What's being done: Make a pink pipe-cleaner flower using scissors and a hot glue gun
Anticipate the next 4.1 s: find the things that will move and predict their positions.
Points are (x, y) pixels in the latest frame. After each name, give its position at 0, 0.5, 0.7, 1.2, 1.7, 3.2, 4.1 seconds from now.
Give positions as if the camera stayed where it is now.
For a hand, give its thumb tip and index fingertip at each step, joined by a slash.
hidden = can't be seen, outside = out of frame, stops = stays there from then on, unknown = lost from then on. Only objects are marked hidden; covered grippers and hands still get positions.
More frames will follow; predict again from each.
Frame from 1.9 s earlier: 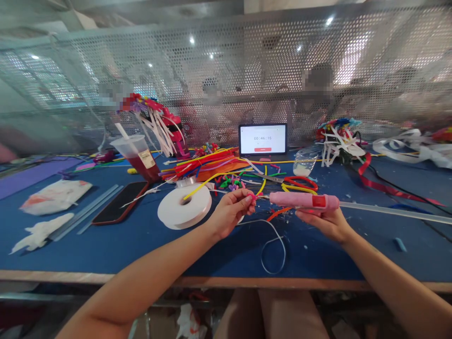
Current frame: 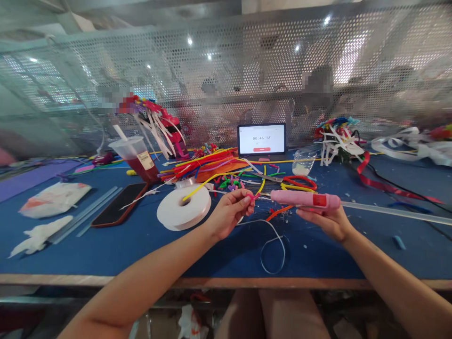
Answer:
pink hot glue gun: (309, 201) (305, 199) (310, 188) (332, 182) (348, 177) stops
pink pipe-cleaner flower: (251, 198) (251, 198) (250, 198) (245, 194) (240, 191) (254, 183) (254, 185)
left hand: (256, 200)/(253, 198) (257, 201)/(253, 200) (255, 200)/(252, 199) (251, 195)/(250, 193) (245, 188)/(240, 187) (251, 197)/(245, 196) (249, 197)/(244, 198)
right hand: (297, 213)/(290, 204) (295, 209)/(288, 202) (302, 197)/(298, 193) unknown

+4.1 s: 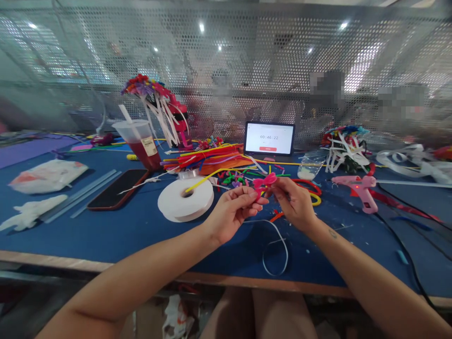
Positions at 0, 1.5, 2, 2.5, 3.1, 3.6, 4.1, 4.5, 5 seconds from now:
pink pipe-cleaner flower: (264, 184) (261, 189) (262, 190) (264, 193) (265, 195) (270, 199) (269, 202) (270, 203) (270, 207)
left hand: (259, 195)/(254, 196) (256, 196)/(258, 197) (257, 198)/(259, 199) (260, 200)/(260, 201) (263, 202)/(259, 205) (269, 206)/(263, 210) (269, 206)/(262, 215) (269, 208)/(262, 214) (271, 212)/(264, 215)
right hand: (274, 189)/(267, 188) (264, 198)/(262, 193) (267, 196)/(265, 194) (267, 198)/(266, 197) (267, 199)/(268, 203) (273, 200)/(270, 203) (272, 203)/(269, 206) (272, 205)/(268, 204) (272, 208)/(268, 206)

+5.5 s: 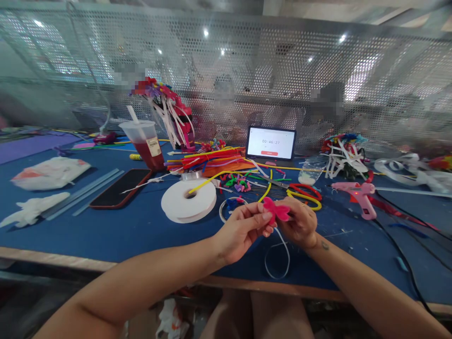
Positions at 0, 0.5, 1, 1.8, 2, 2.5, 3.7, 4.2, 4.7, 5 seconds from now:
pink pipe-cleaner flower: (276, 211) (276, 210) (271, 205) (270, 205) (270, 204) (271, 207) stops

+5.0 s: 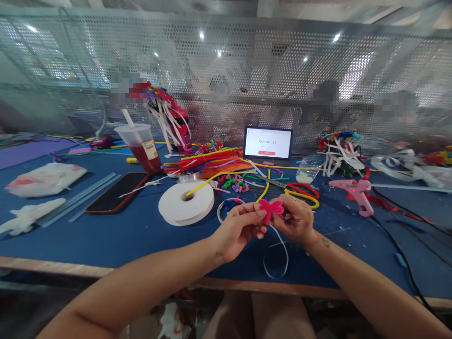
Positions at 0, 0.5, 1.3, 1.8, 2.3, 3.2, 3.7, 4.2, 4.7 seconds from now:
pink pipe-cleaner flower: (270, 209) (263, 201) (267, 204) (269, 204) (267, 208) (268, 206) (264, 202) stops
left hand: (269, 213)/(264, 218) (266, 208)/(262, 211) (263, 203)/(263, 213) (269, 211)/(261, 217) (269, 211)/(261, 217) (270, 216)/(264, 221) (263, 207)/(258, 213) (257, 198)/(255, 199) (260, 197)/(257, 197)
right hand: (272, 209)/(271, 211) (266, 206)/(263, 203) (270, 205)/(269, 208) (272, 204)/(273, 212) (271, 210)/(266, 213) (271, 207)/(270, 212) (267, 205)/(266, 207) (267, 203)/(264, 203) (268, 203)/(264, 203)

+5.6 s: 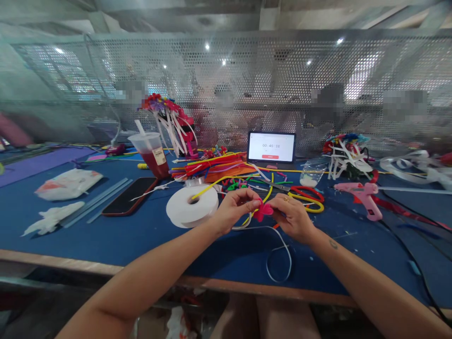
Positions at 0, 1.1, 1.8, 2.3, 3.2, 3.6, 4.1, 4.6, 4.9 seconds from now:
pink pipe-cleaner flower: (263, 210) (263, 211) (261, 216) (260, 209) (277, 190) (286, 191) (274, 202) (264, 214) (263, 214)
left hand: (262, 203)/(258, 203) (262, 206)/(257, 207) (263, 210)/(256, 212) (252, 191)/(255, 200) (255, 197)/(258, 201) (253, 194)/(254, 198) (258, 196)/(260, 194) (263, 203)/(258, 211) (263, 203)/(256, 210)
right hand: (268, 209)/(265, 214) (266, 210)/(264, 214) (266, 212)/(263, 217) (266, 211)/(263, 213) (283, 195)/(279, 195) (288, 194)/(284, 195) (280, 202)/(274, 207) (270, 210)/(263, 214) (270, 209)/(264, 215)

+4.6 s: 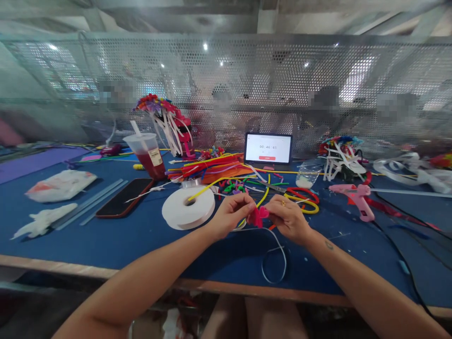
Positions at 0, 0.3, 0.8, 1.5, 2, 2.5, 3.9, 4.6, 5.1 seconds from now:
pink pipe-cleaner flower: (260, 216) (259, 215) (269, 200) (282, 182) (281, 181) (280, 182) (265, 202) (262, 205) (261, 205)
left hand: (259, 205)/(254, 212) (259, 204)/(252, 212) (251, 194)/(254, 196) (237, 190)/(238, 188) (241, 195)/(238, 195) (244, 192)/(239, 192) (262, 208)/(256, 208) (261, 209)/(258, 212) (263, 213)/(261, 213)
right hand: (265, 212)/(259, 215) (266, 211)/(260, 216) (276, 201)/(271, 206) (287, 185)/(282, 183) (286, 185)/(280, 180) (285, 186)/(279, 181) (272, 204)/(266, 204) (269, 207)/(265, 210) (269, 208)/(263, 209)

